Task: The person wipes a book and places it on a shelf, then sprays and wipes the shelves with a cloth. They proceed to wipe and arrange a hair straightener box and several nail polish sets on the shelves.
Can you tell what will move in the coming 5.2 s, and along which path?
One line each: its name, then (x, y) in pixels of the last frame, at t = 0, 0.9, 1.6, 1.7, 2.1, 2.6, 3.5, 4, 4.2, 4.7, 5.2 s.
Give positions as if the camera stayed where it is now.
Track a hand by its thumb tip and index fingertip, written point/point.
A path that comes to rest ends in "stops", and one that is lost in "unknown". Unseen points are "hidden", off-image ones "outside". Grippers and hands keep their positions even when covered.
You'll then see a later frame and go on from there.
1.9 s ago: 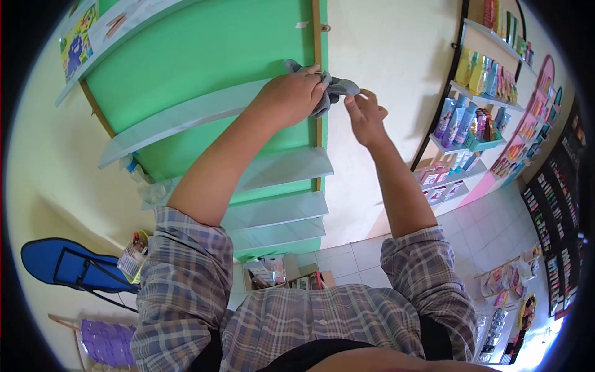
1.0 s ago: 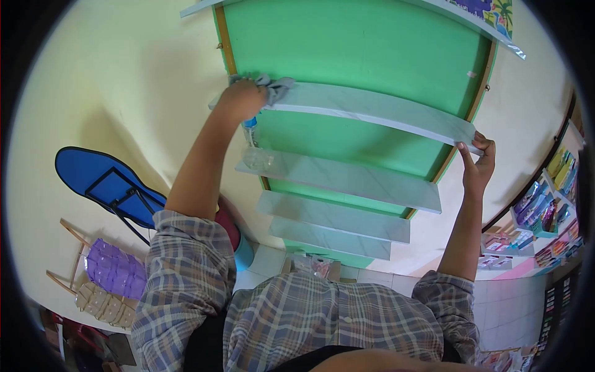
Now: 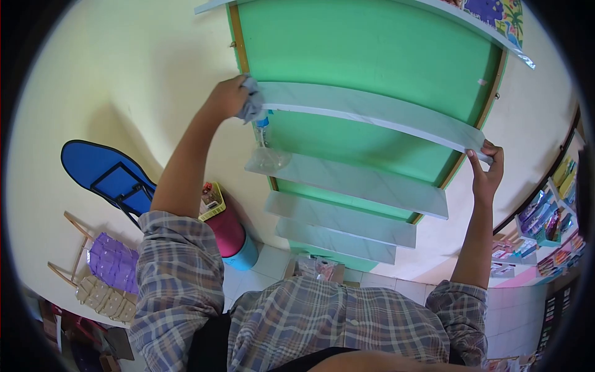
gray cloth: (250, 100) (426, 129) (432, 136) (428, 132) (389, 95) (378, 102) (293, 75) (320, 86) (446, 107) (455, 107) (300, 69)
left hand: (251, 87)/(250, 85) (427, 123)/(413, 122) (441, 118)/(430, 108) (423, 89)/(409, 74) (313, 96)/(302, 93) (390, 108)/(386, 103) (241, 119)/(227, 106) (269, 136)/(247, 123) (261, 124)/(236, 107) (270, 106)/(273, 85) (261, 101)/(266, 79)
right hand: (469, 150)/(482, 152) (466, 151)/(481, 152) (470, 146)/(482, 148) (466, 138)/(479, 138) (364, 112)/(376, 96) (382, 133)/(384, 131) (278, 96)/(281, 88) (331, 107)/(326, 95) (451, 127)/(446, 116) (451, 132)/(442, 112) (294, 85)/(291, 79)

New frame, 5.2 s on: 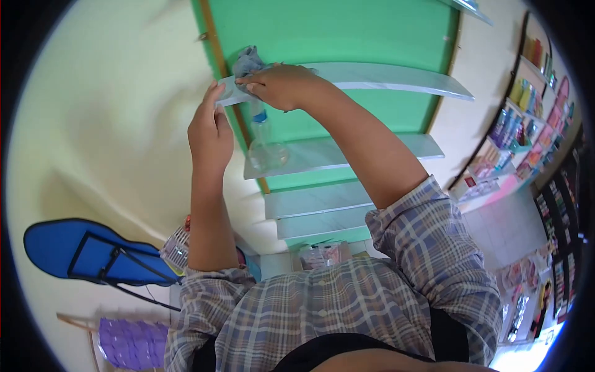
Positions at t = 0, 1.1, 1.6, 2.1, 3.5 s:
gray cloth: (250, 68) (460, 83) (413, 129) (396, 137) (355, 145)
left hand: (223, 110)/(222, 86) (217, 114)/(218, 103) (212, 129)/(216, 99) (221, 132)/(218, 100) (200, 169)/(187, 160)
right hand: (252, 84)/(244, 80) (468, 87)/(467, 90) (408, 139)/(414, 130) (405, 152)/(396, 144) (473, 152)/(472, 147)

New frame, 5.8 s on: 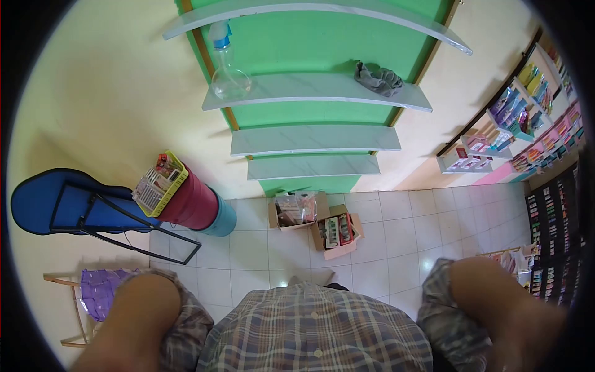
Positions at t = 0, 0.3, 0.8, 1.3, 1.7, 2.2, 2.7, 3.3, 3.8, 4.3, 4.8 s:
white nail polish set box: (332, 232) (332, 232) (332, 232) (332, 232) (334, 230) (335, 233) (335, 235) (331, 225) (331, 221) (330, 202) (331, 197)

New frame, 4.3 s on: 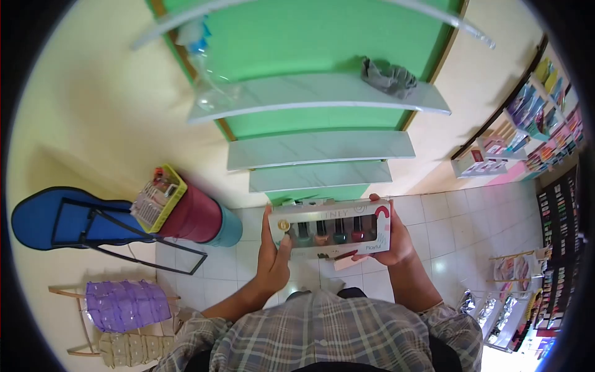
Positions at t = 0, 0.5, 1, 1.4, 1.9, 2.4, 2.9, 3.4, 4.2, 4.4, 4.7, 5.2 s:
white nail polish set box: (330, 230) (328, 229) outside outside outside outside outside outside outside outside stops
left hand: (286, 239)/(269, 209) (269, 241)/(245, 201) (119, 26)/(100, 14) (145, 11)/outside (143, 23)/(146, 10) (147, 19)/(150, 12) (147, 18)/(151, 12) (148, 18)/(154, 11) (149, 21)/(157, 18) (138, 28)/(152, 22) (148, 142)/(153, 143) (273, 287)/(264, 290)
right hand: (394, 201)/(369, 197) (402, 188)/(365, 186) outside outside outside outside outside outside outside outside (459, 121)/(456, 132) (394, 279)/(398, 284)

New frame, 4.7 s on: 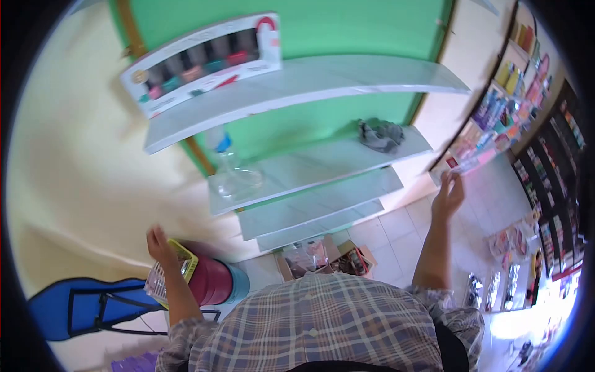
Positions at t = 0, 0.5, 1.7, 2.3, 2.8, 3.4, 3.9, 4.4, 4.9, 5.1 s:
red nail polish set box: (358, 260) (358, 260) (358, 260) (358, 261) (356, 266) (390, 264) (389, 229) (372, 234) (383, 209) (378, 172)
left hand: (157, 229)/(161, 228) (307, 329)/(298, 333) (347, 272)/(343, 269) (347, 258)/(350, 246) (346, 254)/(342, 254) (368, 270)/(360, 261) (355, 242)/(341, 220) (329, 265)/(297, 236) (364, 242)/(300, 212) (354, 216)/(275, 171)
right hand: (447, 171)/(444, 178) (407, 291)/(411, 294) (379, 271)/(371, 277) (360, 275)/(361, 278) (364, 274)/(362, 279) (406, 266)/(405, 263) (422, 223)/(413, 212) (417, 207)/(403, 184) (416, 199)/(418, 141) (437, 160)/(433, 99)

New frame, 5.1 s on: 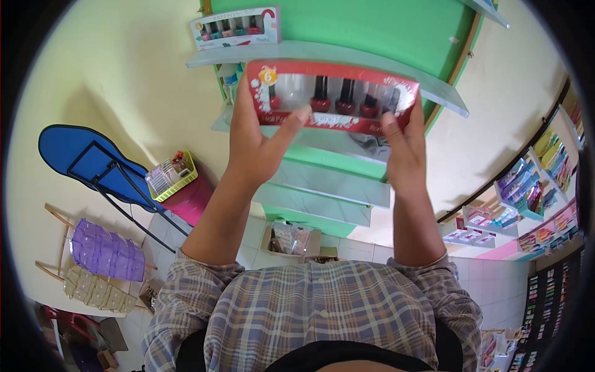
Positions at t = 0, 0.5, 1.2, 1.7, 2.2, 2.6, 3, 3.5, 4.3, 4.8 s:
white nail polish set box: (235, 29) (235, 29) (235, 29) (235, 29) (235, 29) (235, 29) (253, 24) (258, 20) (262, 20) (271, 19)
red nail polish set box: (332, 97) (354, 40) (356, 41) (357, 40) (361, 39) (364, 41) (373, 41) (382, 40) (384, 40) (388, 40)
left hand: (302, 112)/(270, 66) (302, 38)/(284, 13) (310, 40)/(291, 19) (310, 44)/(292, 27) (307, 48)/(292, 26) (306, 45)/(283, 20) (197, 28)/(193, 27) (204, 32)/(205, 33) (211, 36)/(209, 33) (211, 38)/(208, 32)
right hand: (387, 112)/(407, 79) (399, 56)/(419, 30) (403, 64)/(414, 50) (407, 69)/(414, 60) (413, 71)/(418, 73) (410, 76)/(420, 71) (414, 76)/(429, 69) (424, 75)/(434, 72) (426, 79)/(434, 74) (427, 79)/(437, 71)

